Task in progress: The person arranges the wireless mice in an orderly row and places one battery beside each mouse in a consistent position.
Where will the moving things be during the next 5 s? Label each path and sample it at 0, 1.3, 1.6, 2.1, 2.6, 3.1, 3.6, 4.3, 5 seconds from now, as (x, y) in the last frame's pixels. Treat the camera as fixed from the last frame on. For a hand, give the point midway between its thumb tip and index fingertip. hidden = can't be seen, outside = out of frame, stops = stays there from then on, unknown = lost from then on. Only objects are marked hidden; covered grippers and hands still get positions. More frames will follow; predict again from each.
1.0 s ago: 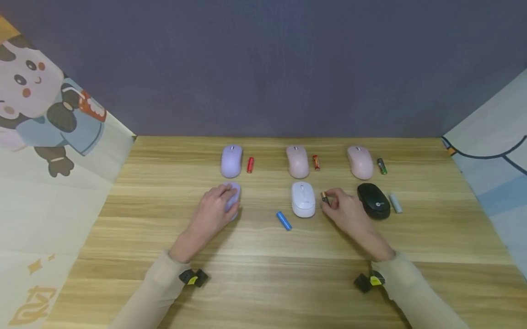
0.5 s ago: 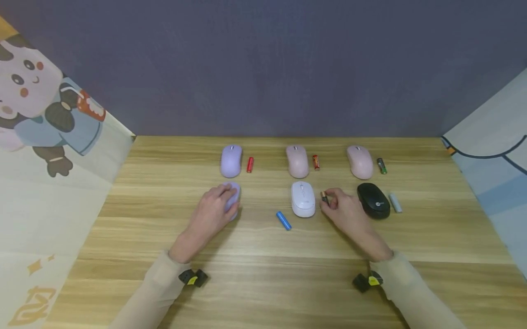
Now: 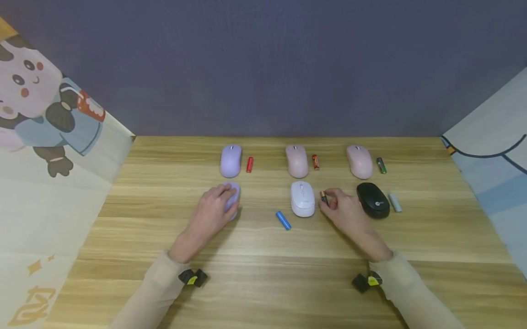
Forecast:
left hand: (238, 198) (238, 198) (238, 198) (238, 198) (238, 199) (253, 208) (277, 225) (290, 226) (289, 222)
right hand: (327, 197) (327, 196) (327, 196) (328, 197) (337, 203) (355, 199) (373, 198) stops

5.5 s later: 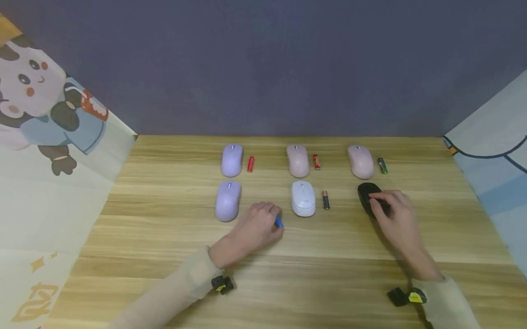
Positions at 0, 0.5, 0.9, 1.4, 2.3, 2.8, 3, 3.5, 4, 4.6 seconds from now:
blue battery: (278, 219) (262, 208) (252, 204) stops
left hand: (282, 223) (267, 208) (257, 204) (253, 207) (254, 207) (254, 206) (254, 206) (254, 206) (258, 203) (258, 201)

